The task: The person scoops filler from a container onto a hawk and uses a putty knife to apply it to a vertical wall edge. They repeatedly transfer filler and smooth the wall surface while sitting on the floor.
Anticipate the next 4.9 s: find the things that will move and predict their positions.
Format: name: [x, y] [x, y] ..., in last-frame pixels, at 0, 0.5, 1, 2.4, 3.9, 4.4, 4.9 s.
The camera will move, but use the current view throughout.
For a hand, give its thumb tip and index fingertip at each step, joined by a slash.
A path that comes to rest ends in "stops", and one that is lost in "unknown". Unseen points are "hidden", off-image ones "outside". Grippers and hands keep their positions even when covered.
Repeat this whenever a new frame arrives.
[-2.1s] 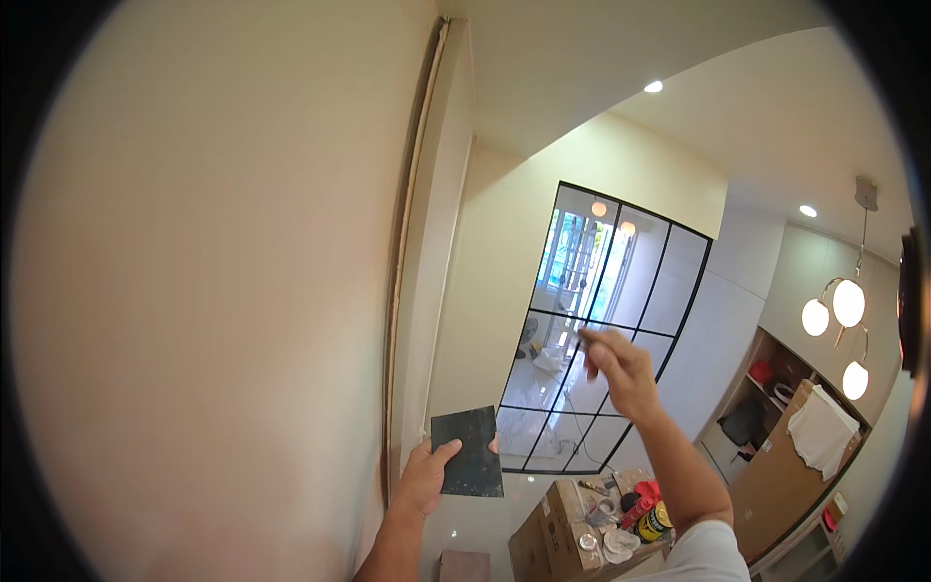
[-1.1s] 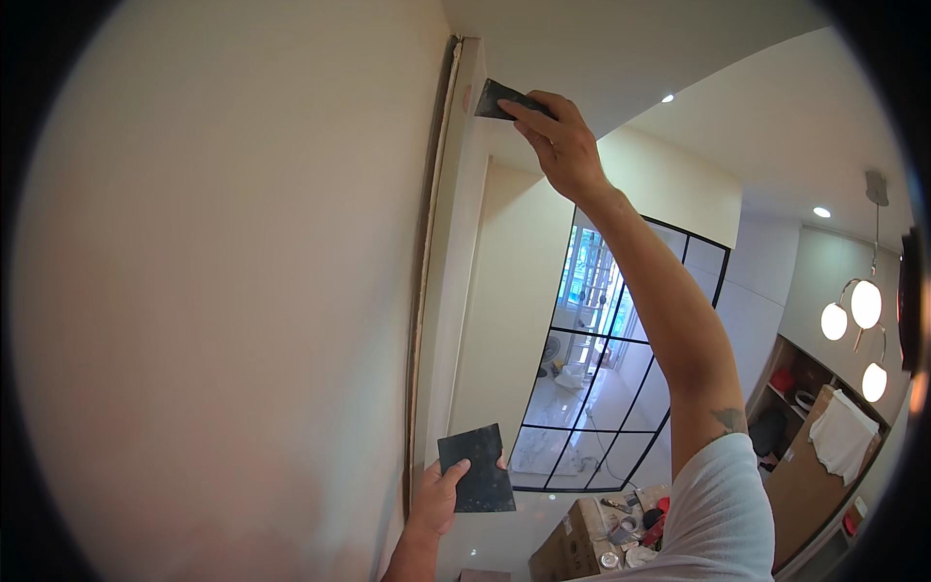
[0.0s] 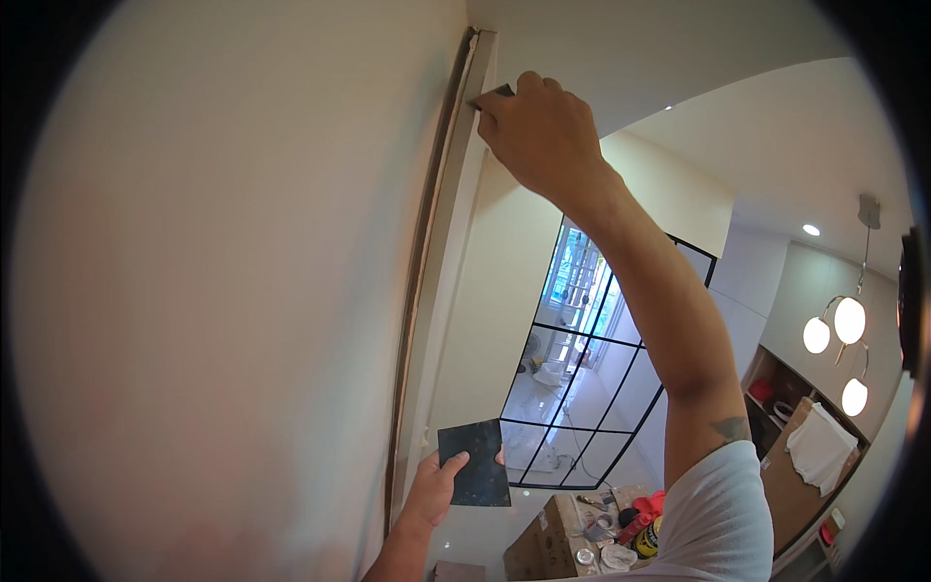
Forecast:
wide dark metal scraper plate (hawk): [474, 464] [476, 463] [477, 464] [477, 463] [447, 439] stops
small dark putty knife: [495, 97] [497, 73] [496, 70] [504, 63] [525, 382] [487, 133] [515, 59]
left hand: [467, 456]/[480, 448] [469, 455]/[484, 445] [468, 457]/[476, 451] [469, 454]/[478, 448] [424, 435]/[442, 405] [416, 428]/[441, 402] [423, 433]/[442, 398]
right hand: [495, 118]/[508, 122] [498, 93]/[494, 74] [489, 85]/[484, 68] [493, 75]/[497, 59] [533, 406]/[516, 385] [489, 148]/[485, 135] [519, 61]/[518, 55]

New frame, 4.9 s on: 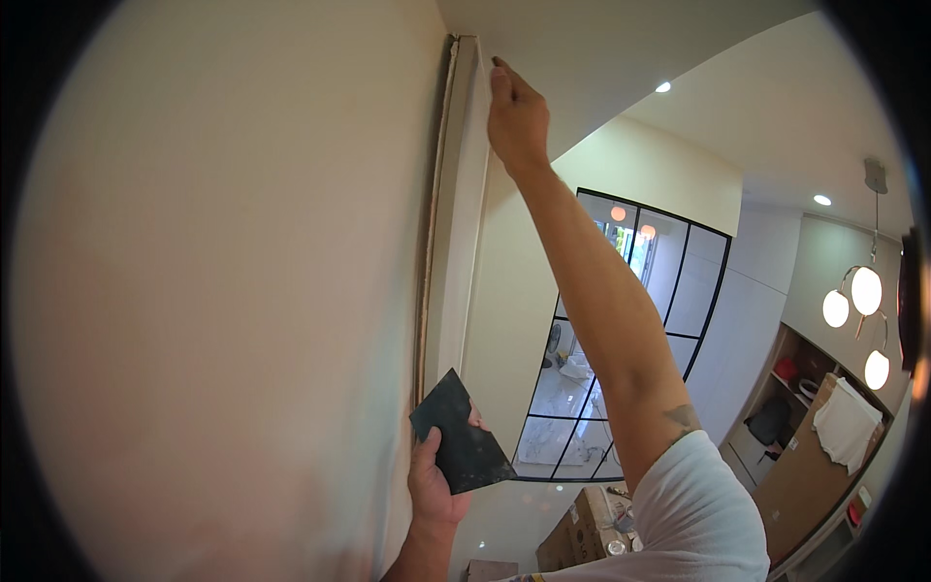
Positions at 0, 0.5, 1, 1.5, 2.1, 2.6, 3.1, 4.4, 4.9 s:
wide dark metal scraper plate (hawk): [461, 434] [496, 451] [475, 574] outside outside outside outside outside outside
small dark putty knife: [498, 64] [535, 433] [615, 571] [535, 539] outside outside [505, 541] [437, 546] [437, 542]
left hand: [439, 430]/[456, 396] [477, 435]/[502, 429] [456, 566]/[473, 555] outside outside outside outside outside outside
right hand: [500, 66]/[501, 59] [542, 405]/[556, 426] [611, 564]/[618, 567] [538, 535]/[544, 540] outside [533, 579]/outside [514, 535]/[497, 544] [445, 550]/[435, 552] [445, 547]/[435, 548]

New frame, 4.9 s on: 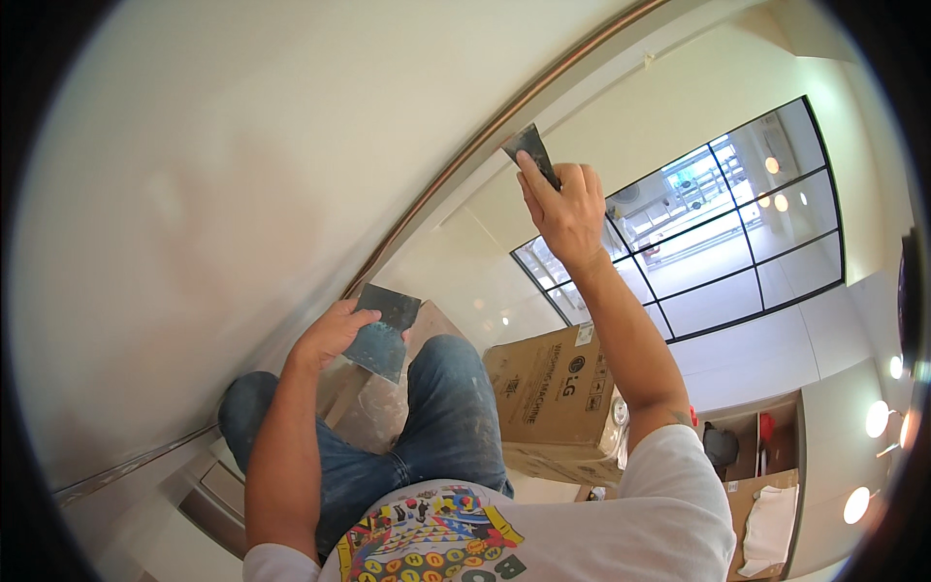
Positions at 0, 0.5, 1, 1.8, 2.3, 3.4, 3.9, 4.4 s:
small dark putty knife: [531, 153] [548, 135] [569, 119] [610, 104] [565, 115] [525, 244] [503, 173] [492, 180]
right hand: [528, 180]/[523, 158] [543, 161]/[539, 138] [566, 145]/[564, 123] [593, 122]/[601, 101] [549, 125]/[555, 114] [518, 258]/[520, 242] [496, 180]/[510, 204] [489, 192]/[503, 211]

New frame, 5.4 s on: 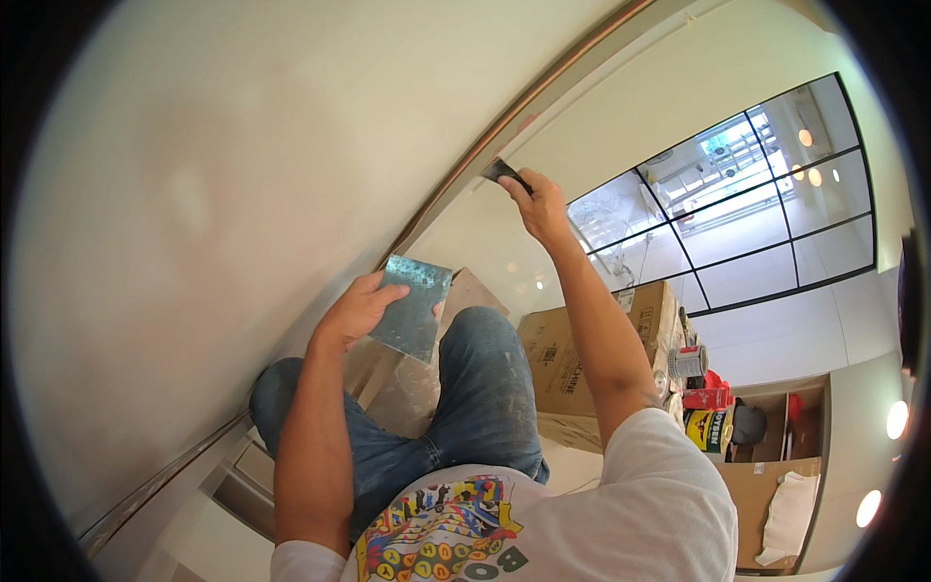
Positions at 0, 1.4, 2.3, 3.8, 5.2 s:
wide dark metal scraper plate (hawk): [412, 307] [410, 303] [408, 307] [411, 284] [402, 288]
small dark putty knife: [503, 173] [529, 174] [501, 166] [526, 175] [461, 207]
left hand: [404, 287]/[412, 287] [405, 283]/[416, 282] [401, 286]/[412, 283] [394, 255]/[426, 257] [383, 258]/[409, 267]
right hand: [502, 180]/[518, 193] [520, 177]/[510, 202] [497, 159]/[488, 182] [526, 174]/[511, 200] [458, 204]/[449, 228]

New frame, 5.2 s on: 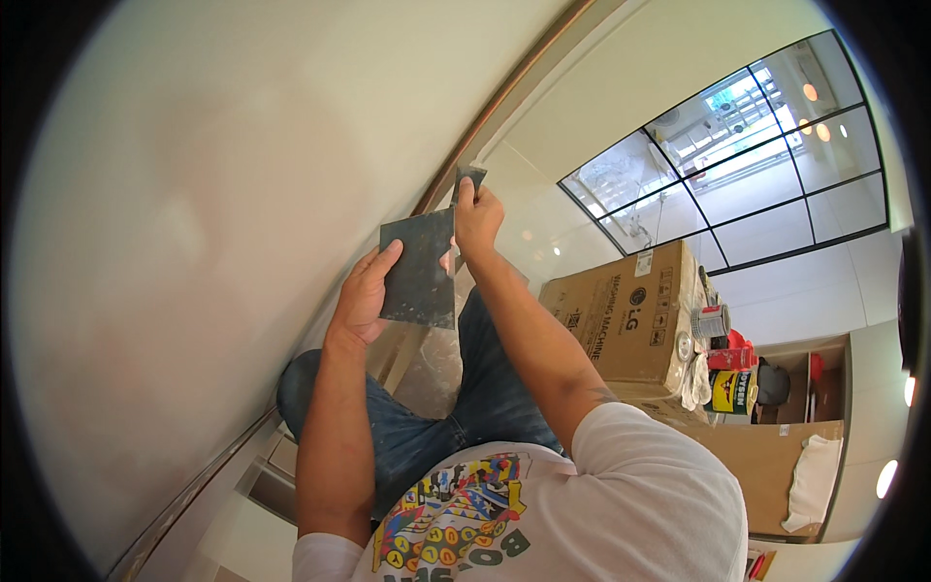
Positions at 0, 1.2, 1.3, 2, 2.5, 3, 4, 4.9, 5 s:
wide dark metal scraper plate (hawk): [417, 268] [422, 268] [422, 268] [418, 272] [427, 261] [414, 264] [419, 269] [467, 301] [473, 305]
small dark putty knife: [470, 180] [519, 118] [513, 123] [474, 173] [494, 229] [488, 198] [504, 123] [500, 287] [516, 284]
left hand: [395, 240]/[423, 246] [406, 238]/[438, 236] [405, 239]/[437, 238] [400, 243]/[433, 242] [406, 246]/[426, 249] [393, 240]/[423, 239] [403, 242]/[436, 237] [447, 268]/[475, 271] [453, 271]/[481, 276]
right hand: [466, 177]/[459, 203] [520, 111]/[510, 143] [512, 120]/[500, 146] [472, 167]/[469, 194] [499, 230]/[490, 252] [480, 213]/[481, 203] [487, 146]/[510, 126] [506, 276]/[513, 305] [518, 275]/[525, 301]

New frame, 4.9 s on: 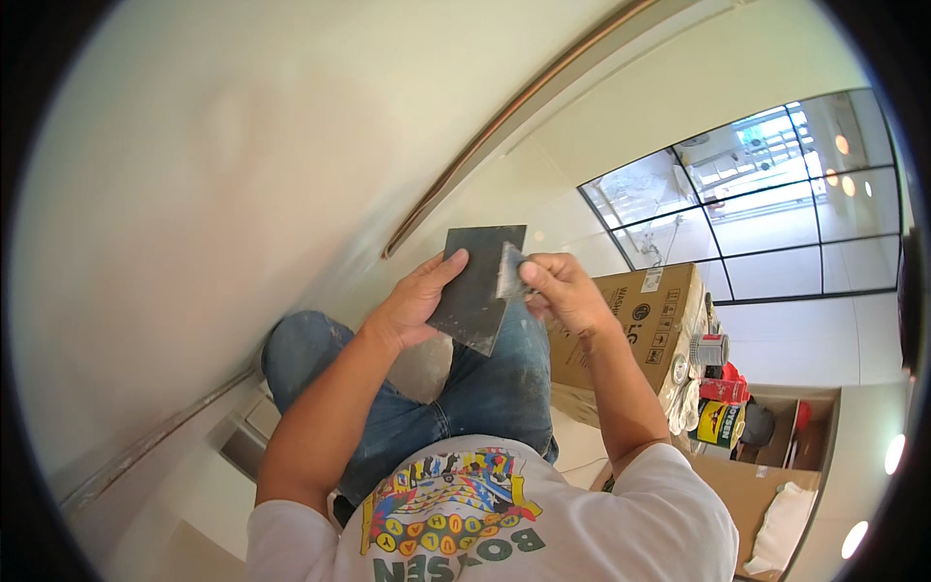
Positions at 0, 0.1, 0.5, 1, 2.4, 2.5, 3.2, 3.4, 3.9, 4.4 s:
wide dark metal scraper plate (hawk): [477, 284] [483, 288] [517, 330] [504, 320] [295, 298] [290, 298] [599, 293] [636, 249] [665, 239] [608, 287]
small dark putty knife: [514, 274] [529, 274] [585, 263] hidden [537, 335] [520, 342] [590, 373] [581, 371] [574, 373] [560, 387]
left hand: [462, 246]/[489, 254] [468, 251]/[495, 260] [510, 294]/[528, 306] [491, 275]/[505, 285] [289, 255]/[312, 249] [283, 286]/[301, 270] [608, 297]/[597, 264] [641, 215]/[635, 215] [674, 216]/[666, 221] [617, 265]/[605, 258]
right hand: [522, 263]/[523, 295] [533, 265]/[536, 293] [582, 253]/[572, 274] [554, 268]/[544, 286] [548, 328]/[540, 337] [523, 343]/[512, 351] [594, 373]/[591, 379] [587, 374]/[585, 380] [579, 378]/[574, 381] [566, 392]/[564, 395]

